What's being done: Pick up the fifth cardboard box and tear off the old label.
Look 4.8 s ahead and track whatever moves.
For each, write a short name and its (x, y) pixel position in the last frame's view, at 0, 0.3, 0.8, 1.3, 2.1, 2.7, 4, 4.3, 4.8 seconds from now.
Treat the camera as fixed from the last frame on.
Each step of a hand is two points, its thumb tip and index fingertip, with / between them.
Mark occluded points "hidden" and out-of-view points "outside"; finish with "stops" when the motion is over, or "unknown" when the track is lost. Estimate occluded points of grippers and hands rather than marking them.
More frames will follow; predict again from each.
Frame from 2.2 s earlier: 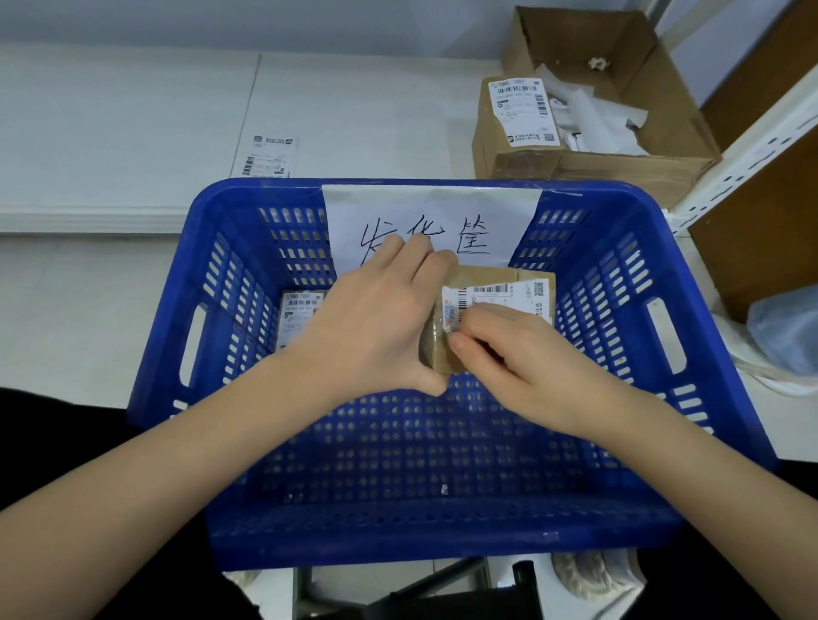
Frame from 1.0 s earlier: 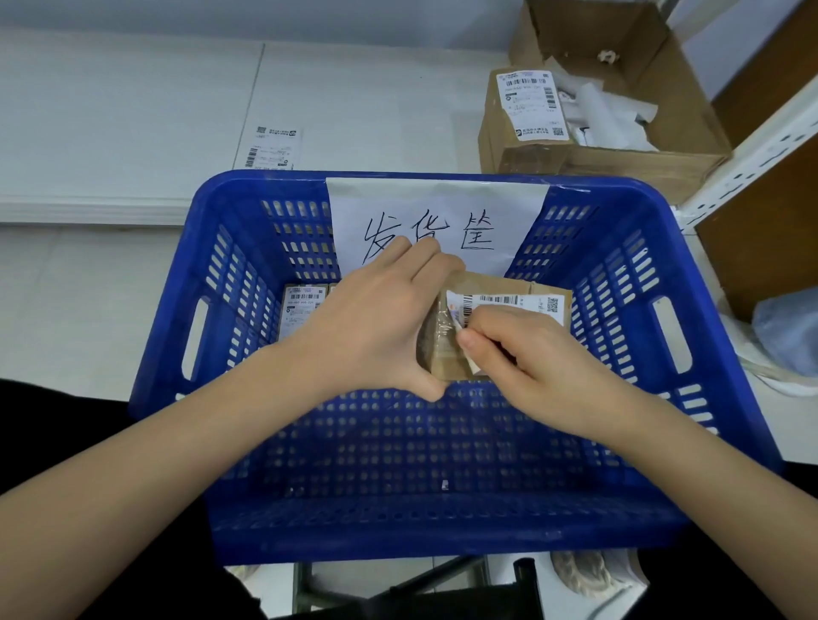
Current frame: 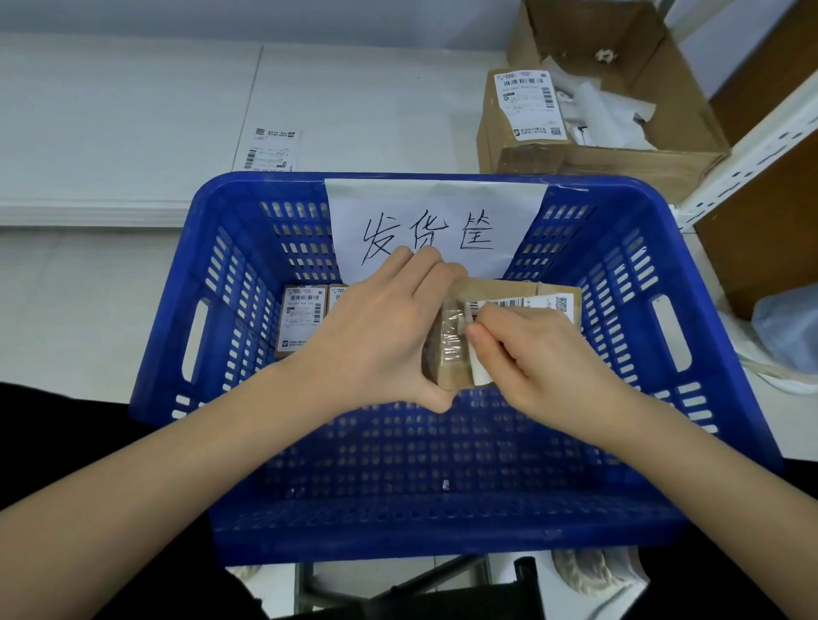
small taped cardboard box: (452, 335) (454, 330) (457, 333) (469, 330) (483, 327) (460, 346) (440, 329) (439, 338) (437, 343)
old white shipping label: (518, 304) (516, 295) (526, 304) (542, 303) (520, 327) (536, 316) (476, 333) (478, 354) (478, 364)
left hand: (439, 401)/(445, 292) (448, 399)/(449, 287) (449, 395)/(447, 288) (451, 391)/(454, 274) (459, 388)/(453, 270) (449, 413)/(437, 298) (457, 379)/(417, 291) (452, 387)/(417, 299) (447, 387)/(415, 305)
right hand: (465, 322)/(493, 348) (485, 309)/(495, 355) (471, 318)/(498, 351) (485, 312)/(521, 356) (515, 296)/(542, 348) (458, 323)/(492, 362) (475, 311)/(464, 313) (461, 331)/(443, 300) (465, 356)/(438, 333)

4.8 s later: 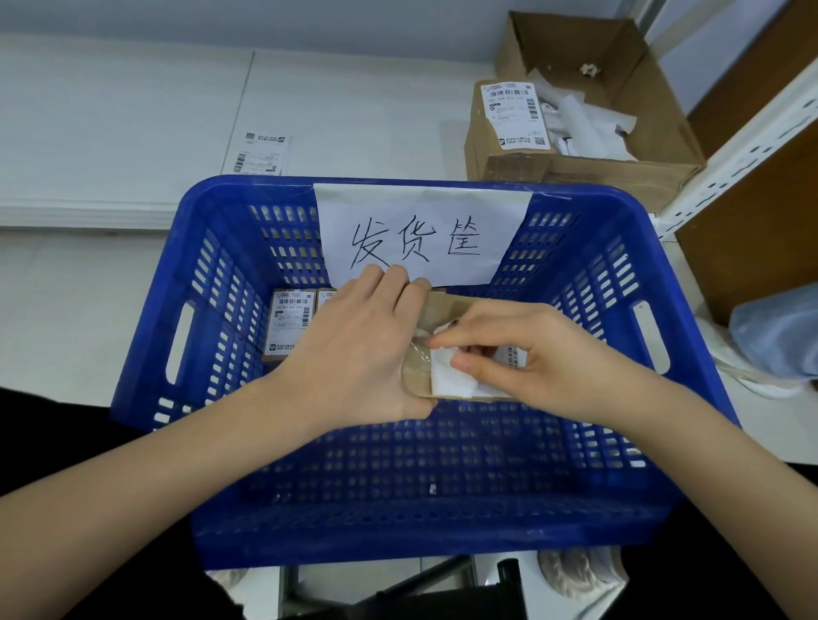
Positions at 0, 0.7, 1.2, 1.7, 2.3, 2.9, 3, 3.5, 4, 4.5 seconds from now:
small taped cardboard box: (422, 345) (423, 342) (419, 340) (422, 340) (427, 344) (414, 335) (413, 336) (414, 330) (422, 359) (421, 346)
old white shipping label: (460, 366) (455, 360) (454, 353) (455, 350) (455, 356) (435, 343) (433, 343) (436, 339) (454, 378) (441, 347)
left hand: (431, 388)/(401, 309) (421, 401)/(401, 306) (427, 390)/(399, 301) (432, 389)/(400, 299) (422, 400)/(402, 302) (400, 392)/(383, 294) (398, 396)/(383, 296) (411, 390)/(387, 298) (401, 418)/(396, 315) (407, 413)/(381, 320)
right hand: (448, 358)/(422, 335) (442, 356)/(463, 352) (467, 362)/(434, 359) (425, 357)/(446, 361) (435, 340)/(468, 327) (430, 335)/(424, 343) (427, 333)/(422, 342) (437, 322)/(416, 306) (431, 358)/(437, 362) (430, 340)/(434, 337)

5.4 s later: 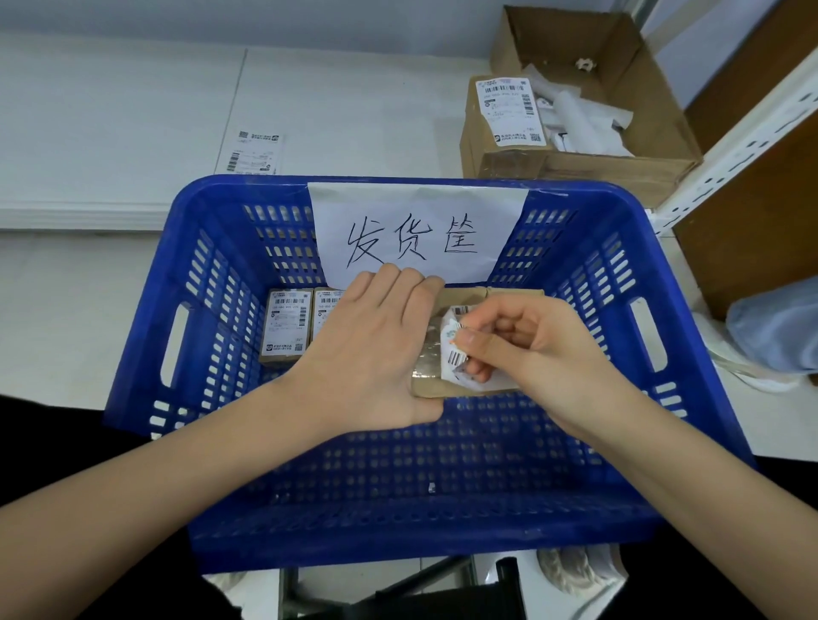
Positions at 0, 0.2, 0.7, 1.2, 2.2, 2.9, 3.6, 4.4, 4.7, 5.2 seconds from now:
small taped cardboard box: (431, 344) (431, 340) (434, 335) (434, 332) (420, 326) (431, 333) (429, 343) (424, 337) (426, 340) (425, 347)
old white shipping label: (459, 349) (460, 347) (470, 342) (479, 339) (457, 308) (476, 323) (470, 336) (456, 330) (455, 338) (459, 345)
left hand: (439, 392)/(419, 293) (436, 385)/(418, 289) (432, 379)/(419, 275) (432, 376)/(419, 274) (429, 377)/(388, 297) (422, 380)/(395, 291) (425, 389)/(393, 305) (427, 382)/(388, 309) (429, 384)/(388, 306) (414, 405)/(389, 312)
right hand: (454, 335)/(457, 340) (456, 335)/(461, 338) (480, 332)/(477, 330) (484, 320)/(498, 330) (456, 310)/(462, 338) (487, 314)/(496, 340) (485, 317)/(492, 325) (471, 293)/(451, 320) (452, 300)/(443, 341) (434, 333)/(438, 347)

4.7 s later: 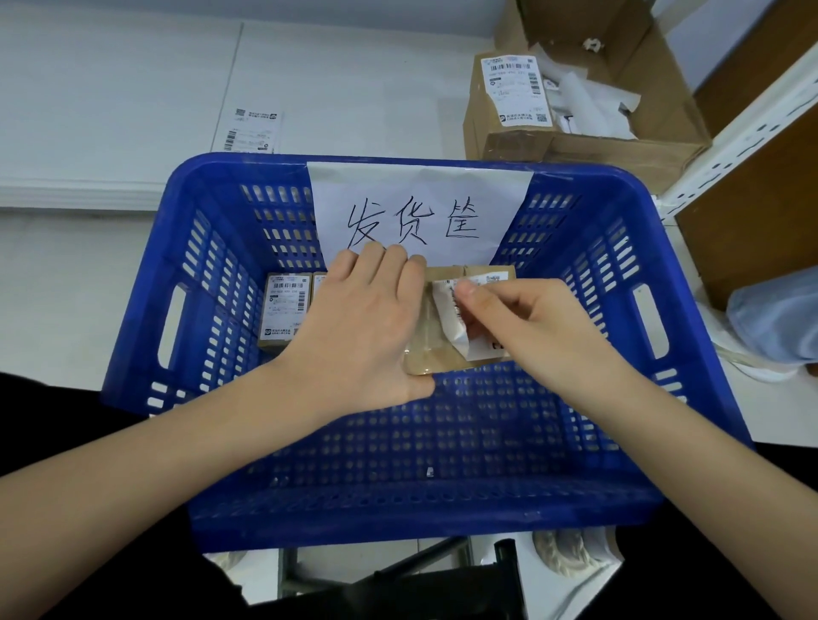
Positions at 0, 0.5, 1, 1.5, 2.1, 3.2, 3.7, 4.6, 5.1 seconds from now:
small taped cardboard box: (428, 322) (427, 330) (430, 318) (442, 299) (443, 302) (431, 322) (426, 342) (442, 305) (420, 288)
old white shipping label: (459, 320) (462, 327) (470, 311) (493, 292) (501, 291) (471, 316) (447, 330) (506, 289) (513, 267)
left hand: (431, 366)/(390, 287) (415, 388)/(391, 293) (427, 365)/(389, 287) (427, 351)/(401, 257) (428, 351)/(396, 257) (420, 371)/(392, 283) (408, 410)/(375, 297) (428, 361)/(404, 257) (405, 351)/(381, 246)
right hand: (457, 280)/(446, 323) (437, 315)/(441, 329) (466, 296)/(476, 319) (493, 270)/(503, 282) (512, 274)/(508, 286) (452, 307)/(452, 327) (430, 331)/(445, 353) (519, 271)/(520, 289) (541, 240)/(531, 250)

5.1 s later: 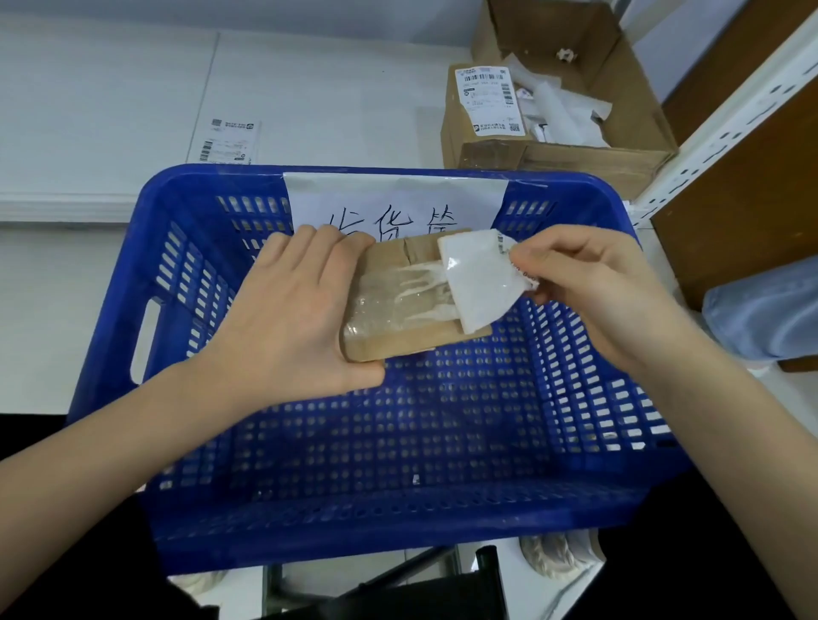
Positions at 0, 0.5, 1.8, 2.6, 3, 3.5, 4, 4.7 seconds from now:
small taped cardboard box: (394, 299) (399, 316) (398, 308) (399, 318) (406, 326) (399, 315) (403, 312) (410, 308)
old white shipping label: (483, 277) (468, 300) (451, 293) (460, 307) (467, 317) (461, 304) (457, 301) (456, 296)
left hand: (379, 362)/(354, 258) (384, 369)/(354, 278) (387, 358)/(351, 272) (377, 374)/(348, 279) (390, 376)/(358, 288) (381, 368)/(349, 282) (386, 364)/(355, 264) (401, 361)/(367, 270)
right hand: (510, 251)/(500, 260) (500, 277)/(509, 302) (495, 253)/(467, 263) (458, 300)/(450, 299) (465, 298)/(461, 309) (462, 298)/(461, 304) (461, 289)/(453, 290) (479, 281)/(480, 299)

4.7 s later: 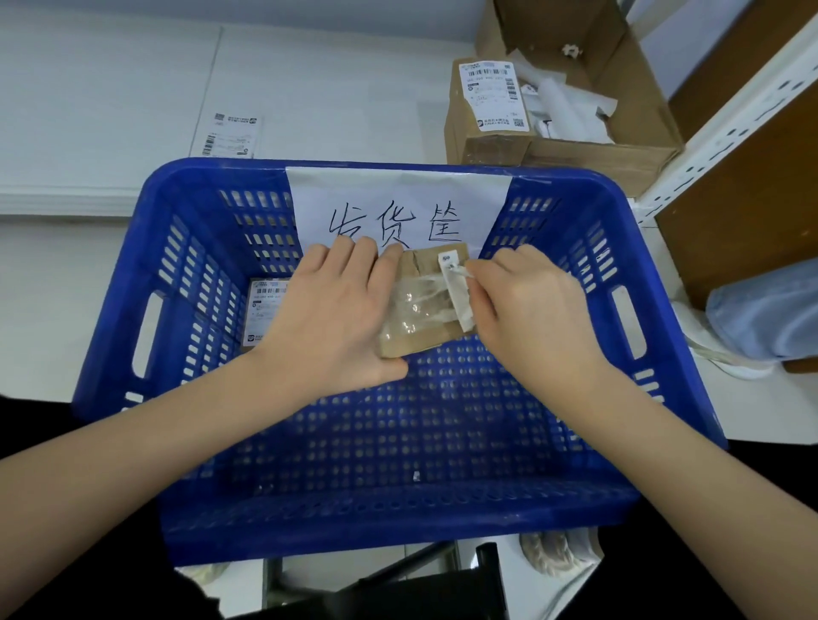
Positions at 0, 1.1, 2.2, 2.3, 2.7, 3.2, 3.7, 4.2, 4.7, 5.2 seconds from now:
small taped cardboard box: (412, 303) (413, 314) (404, 290) (404, 288) (402, 271) (410, 300) (412, 307) (410, 305) stops
old white shipping label: (458, 290) (451, 294) (480, 281) (481, 279) (522, 244) (450, 292) (454, 296) (444, 287) (434, 285) (433, 297)
left hand: (402, 356)/(368, 264) (385, 369)/(371, 272) (392, 339)/(374, 247) (391, 339)/(373, 244) (387, 335)/(370, 233) (397, 352)/(374, 262) (395, 366)/(374, 269) (397, 357)/(378, 267) (400, 357)/(375, 275) (385, 364)/(372, 267)
right hand: (481, 276)/(481, 293) (443, 296)/(453, 298) (479, 282)/(469, 287) (481, 279)/(470, 281) (519, 246)/(498, 231) (463, 279)/(458, 280) (466, 280)/(473, 291) (466, 285)/(474, 307) (447, 285)/(468, 303) (438, 305)/(447, 307)

